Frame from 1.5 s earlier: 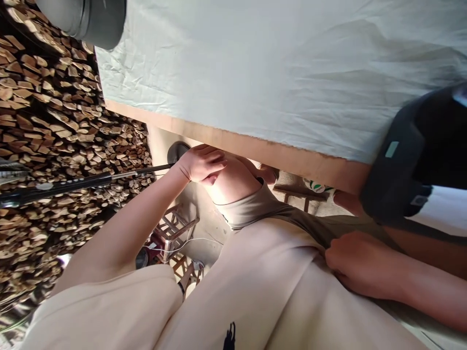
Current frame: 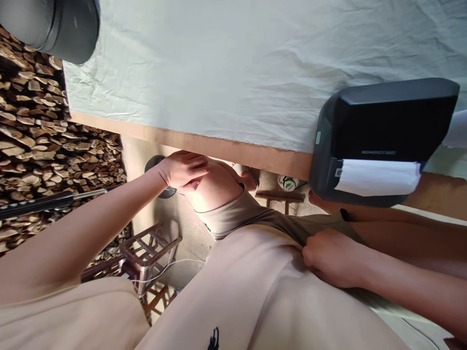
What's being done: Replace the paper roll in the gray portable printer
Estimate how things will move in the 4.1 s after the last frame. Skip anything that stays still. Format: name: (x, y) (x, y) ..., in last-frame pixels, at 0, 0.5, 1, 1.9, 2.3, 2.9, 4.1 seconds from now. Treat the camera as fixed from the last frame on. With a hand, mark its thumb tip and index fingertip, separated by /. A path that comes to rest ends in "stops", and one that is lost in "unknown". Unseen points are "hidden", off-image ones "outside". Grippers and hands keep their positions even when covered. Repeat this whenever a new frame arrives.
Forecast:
left hand: (198, 179)/(206, 173) (199, 178)/(205, 175) (198, 178)/(205, 174) (193, 173)/(204, 171) (191, 171)/(203, 170) (189, 174)/(199, 173) (190, 170)/(196, 167)
right hand: (315, 264)/(319, 272) (314, 263)/(318, 271) (309, 256)/(314, 264) (303, 252)/(301, 251) (302, 251)/(298, 248) (297, 253)/(294, 248) (299, 250)/(298, 241)

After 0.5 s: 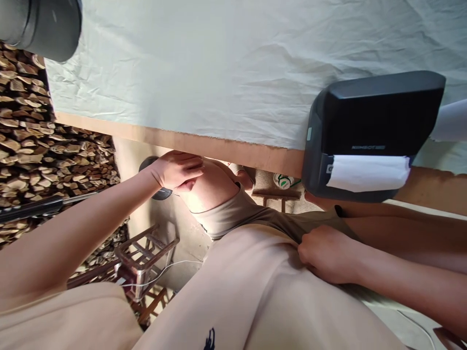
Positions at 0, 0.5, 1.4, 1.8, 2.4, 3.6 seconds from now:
left hand: (193, 179)/(200, 175) (192, 178)/(200, 174) (187, 174)/(198, 171) (184, 172)/(197, 170) (183, 175)/(193, 173) (184, 171)/(190, 167)
right hand: (310, 261)/(314, 268) (306, 254)/(310, 261) (299, 250)/(298, 249) (298, 249)/(295, 246) (294, 251)/(291, 246) (296, 248)/(294, 239)

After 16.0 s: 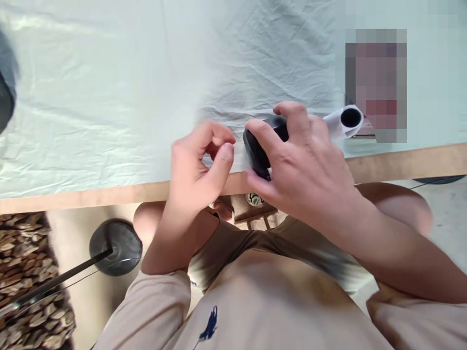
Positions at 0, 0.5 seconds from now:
gray portable printer: (269, 148) (260, 131)
left hand: (231, 140)/(238, 148) (213, 102)/(252, 125)
right hand: (252, 165)/(246, 125) (236, 146)/(242, 78)

